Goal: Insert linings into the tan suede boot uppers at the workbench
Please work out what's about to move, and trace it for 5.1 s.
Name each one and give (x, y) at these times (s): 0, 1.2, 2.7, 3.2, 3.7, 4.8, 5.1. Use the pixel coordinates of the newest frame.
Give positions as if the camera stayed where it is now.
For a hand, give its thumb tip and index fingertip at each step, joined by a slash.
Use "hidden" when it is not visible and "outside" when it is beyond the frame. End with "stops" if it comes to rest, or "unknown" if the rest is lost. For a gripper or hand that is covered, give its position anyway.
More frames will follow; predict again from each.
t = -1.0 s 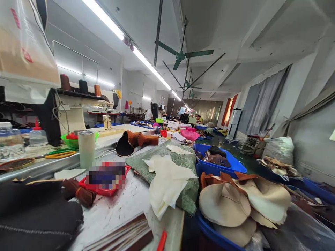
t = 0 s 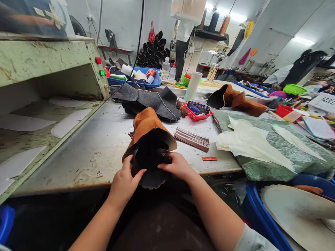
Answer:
tan suede boot upper with black lining: (150, 145) (159, 145) (150, 148) (137, 153) (127, 148) (126, 150) (126, 151)
left hand: (142, 168)/(133, 155) (155, 183)/(164, 173) (148, 180)/(153, 165) (139, 164)/(146, 156) (132, 167)/(136, 158) (122, 177)/(121, 164) (121, 184)/(125, 172)
right hand: (159, 166)/(157, 159) (170, 162)/(176, 165) unknown

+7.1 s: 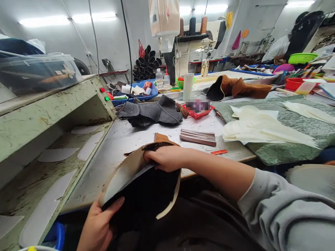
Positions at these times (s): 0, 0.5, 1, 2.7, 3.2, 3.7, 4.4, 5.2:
tan suede boot upper with black lining: (144, 181) (138, 174) (151, 178) (142, 207) (145, 205) (168, 189) (151, 156) (154, 157)
left hand: (127, 194)/(120, 182) (137, 196)/(126, 188) (129, 185)/(120, 169) unknown
right hand: (157, 168)/(148, 163) (155, 171)/(152, 162) (166, 162)/(164, 169) (156, 213)/(145, 207) (155, 215)/(149, 200) (194, 183)/(172, 185) (153, 183)/(145, 161) (166, 181)/(152, 166)

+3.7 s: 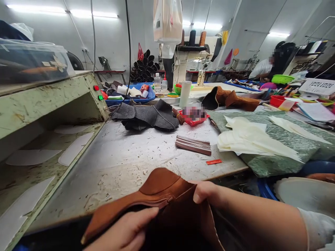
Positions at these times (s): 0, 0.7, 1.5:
tan suede boot upper with black lining: (165, 206) (146, 164) (149, 165)
right hand: (195, 200)/(169, 201) (146, 196)/(138, 170) (160, 193)/(145, 175)

